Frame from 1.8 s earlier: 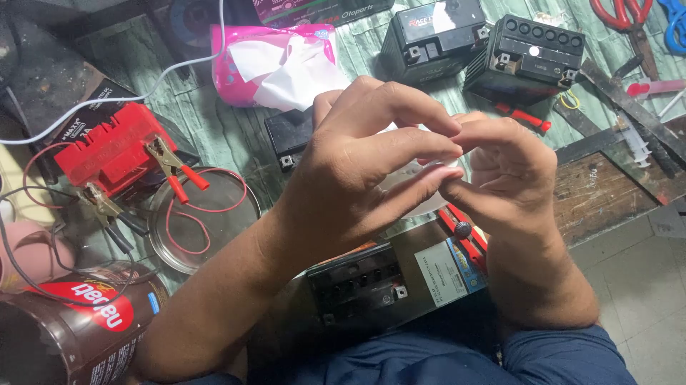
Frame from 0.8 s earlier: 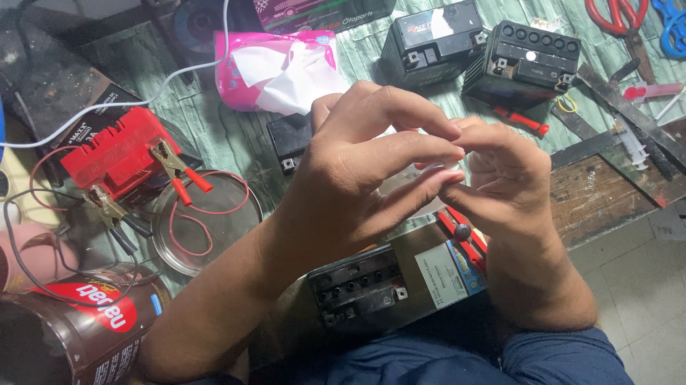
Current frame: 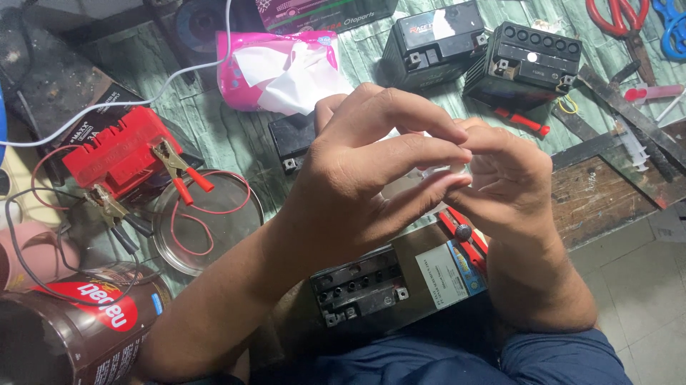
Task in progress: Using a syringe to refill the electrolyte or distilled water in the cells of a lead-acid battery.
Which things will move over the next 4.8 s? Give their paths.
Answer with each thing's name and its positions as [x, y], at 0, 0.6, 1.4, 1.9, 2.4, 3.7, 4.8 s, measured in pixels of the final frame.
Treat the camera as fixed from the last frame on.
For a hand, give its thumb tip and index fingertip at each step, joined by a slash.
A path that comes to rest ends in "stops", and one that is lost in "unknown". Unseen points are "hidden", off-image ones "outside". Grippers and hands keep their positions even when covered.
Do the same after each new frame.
thin syringe with white plunger and blue needle hub: [445, 169] [446, 169] [445, 171] [444, 172] [446, 173] [455, 170] [521, 275]
left hand: [464, 172]/[463, 159] [464, 169]/[465, 158] [467, 173]/[468, 157] [463, 177]/[469, 159] [461, 179]/[469, 159] [474, 201]/[478, 154] [363, 142]/[374, 186]
right hand: [444, 185]/[446, 149] [442, 187]/[448, 147] [442, 185]/[447, 148] [445, 186]/[454, 147] [443, 186]/[453, 142] [458, 206]/[452, 149] [496, 260]/[509, 252]

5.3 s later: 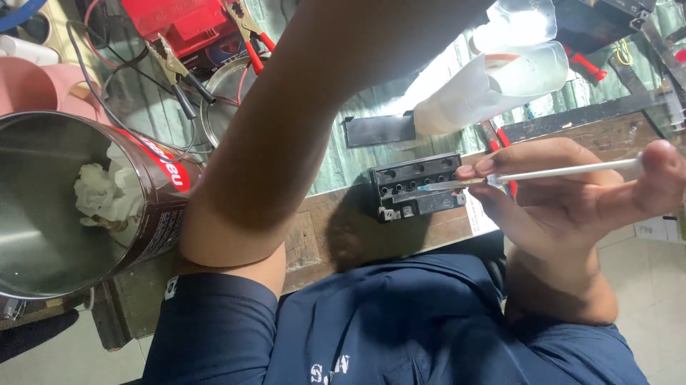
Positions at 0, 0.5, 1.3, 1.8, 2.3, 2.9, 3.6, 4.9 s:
thin syringe with white plunger and blue needle hub: [509, 179] [505, 180] [496, 179] [493, 178] [490, 177] [482, 178] [496, 174] [484, 176]
right hand: [466, 178]/[640, 148] [471, 177]/[636, 158] [466, 178]/[595, 162] [467, 180]/[586, 164] [467, 183]/[577, 165] [461, 185]/[571, 161] [471, 184]/[584, 157] [464, 180]/[573, 160]

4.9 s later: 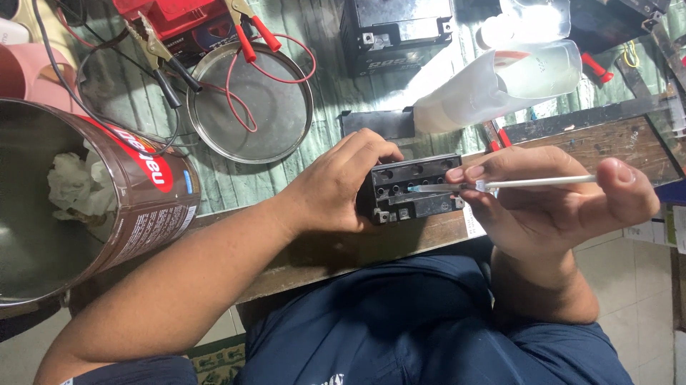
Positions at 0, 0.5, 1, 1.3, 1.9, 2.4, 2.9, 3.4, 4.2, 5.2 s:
thin syringe with white plunger and blue needle hub: [491, 185] [481, 190] [451, 188] [451, 186] [451, 186] [450, 185] [448, 186] [445, 185] stops
right hand: [467, 187]/[594, 177] [461, 198]/[581, 187] [431, 185]/[526, 180] [433, 182]/[527, 182] [433, 182]/[528, 180] [436, 186]/[526, 176] [432, 183]/[522, 179] [432, 188]/[508, 170] [428, 189]/[498, 174] [427, 194]/[481, 178]

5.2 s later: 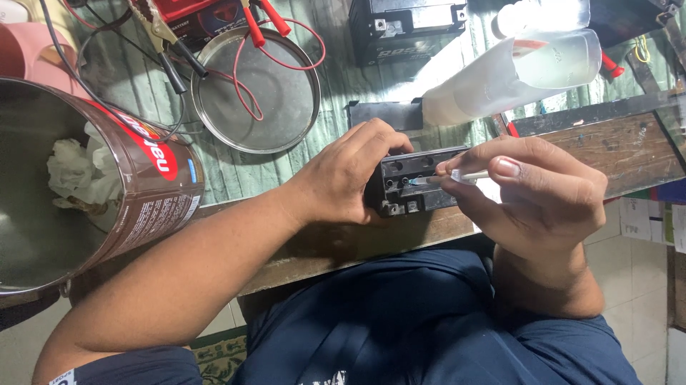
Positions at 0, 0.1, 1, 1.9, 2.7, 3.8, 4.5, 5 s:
thin syringe with white plunger and blue needle hub: [456, 175] [456, 175] [452, 178] [450, 178] [510, 177] hidden outside outside
left hand: [398, 214]/[409, 150] [398, 212]/[409, 150] [399, 211]/[407, 152] [398, 210]/[409, 151] [399, 214]/[408, 152] [425, 261]/[424, 170] outside outside
right hand: [439, 186]/[501, 169] [437, 186]/[499, 169] [439, 187]/[489, 170] [445, 185]/[470, 176] [496, 174]/[570, 169] unknown

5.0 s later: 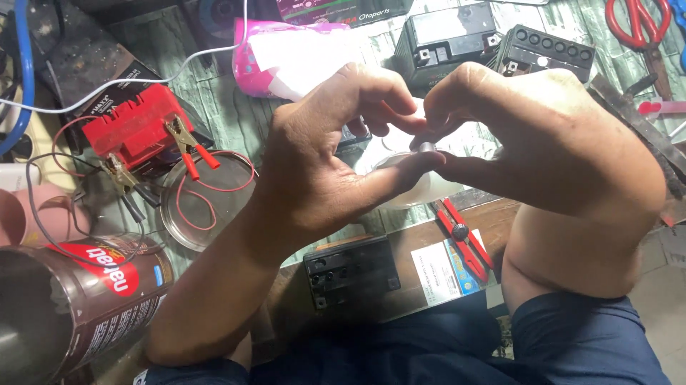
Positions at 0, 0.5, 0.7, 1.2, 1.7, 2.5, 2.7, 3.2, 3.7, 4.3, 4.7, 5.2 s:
thin syringe with white plunger and blue needle hub: [426, 149] [411, 145] [406, 148] [412, 162] [415, 159] [418, 153] [418, 153] [419, 152] [420, 150] stops
left hand: [441, 161]/[409, 113] [427, 159]/[406, 111] [419, 151]/[402, 112] [412, 163]/[405, 137] [417, 159]/[397, 149] [409, 156]/[397, 142] [406, 152]/[396, 144] [404, 152]/[388, 147] [404, 152]/[385, 147] [408, 148]/[392, 144] [418, 152]/[377, 153] [428, 156]/[375, 158]
right hand: [420, 165]/[439, 119] [423, 160]/[433, 118] [421, 157]/[424, 117] [416, 171]/[426, 136] [421, 170]/[425, 139] [421, 164]/[425, 134] [422, 163]/[425, 134] [416, 162]/[422, 136] [409, 165]/[421, 135] [407, 166]/[421, 135] [406, 169]/[425, 132] [403, 177]/[428, 132]

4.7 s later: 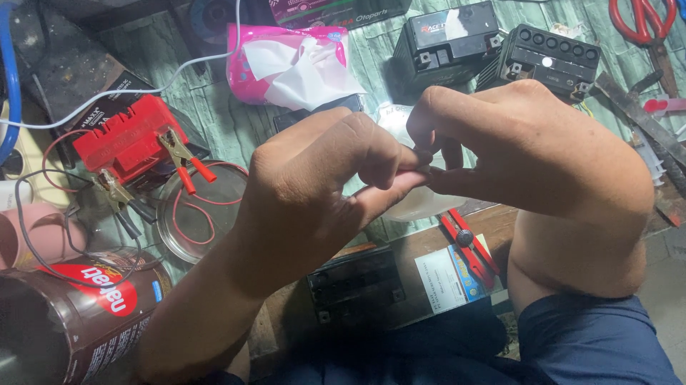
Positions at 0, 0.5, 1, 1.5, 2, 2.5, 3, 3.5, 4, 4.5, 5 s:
thin syringe with white plunger and blue needle hub: [429, 167] [429, 166] [431, 165] [433, 163] [432, 164] [434, 165] [434, 165] [434, 167] [431, 155] [510, 136] [622, 154]
left hand: [423, 171]/[382, 177] [435, 176]/[379, 182] [440, 175]/[392, 169] [437, 171]/[414, 153] [438, 173]/[412, 150] [442, 178]/[377, 185] [442, 182]/[380, 181] [441, 187]/[377, 190] [437, 178]/[404, 143] [370, 199]/[325, 171] [295, 265]/[315, 245]
right hand: [409, 182]/[429, 145] [407, 191]/[432, 144] [406, 186]/[432, 142] [411, 177]/[432, 141] [411, 178]/[433, 142] [407, 187]/[437, 145] [407, 187]/[437, 144] [409, 186]/[436, 143] [414, 192]/[460, 140] [487, 152]/[498, 135] [625, 160]/[626, 140]

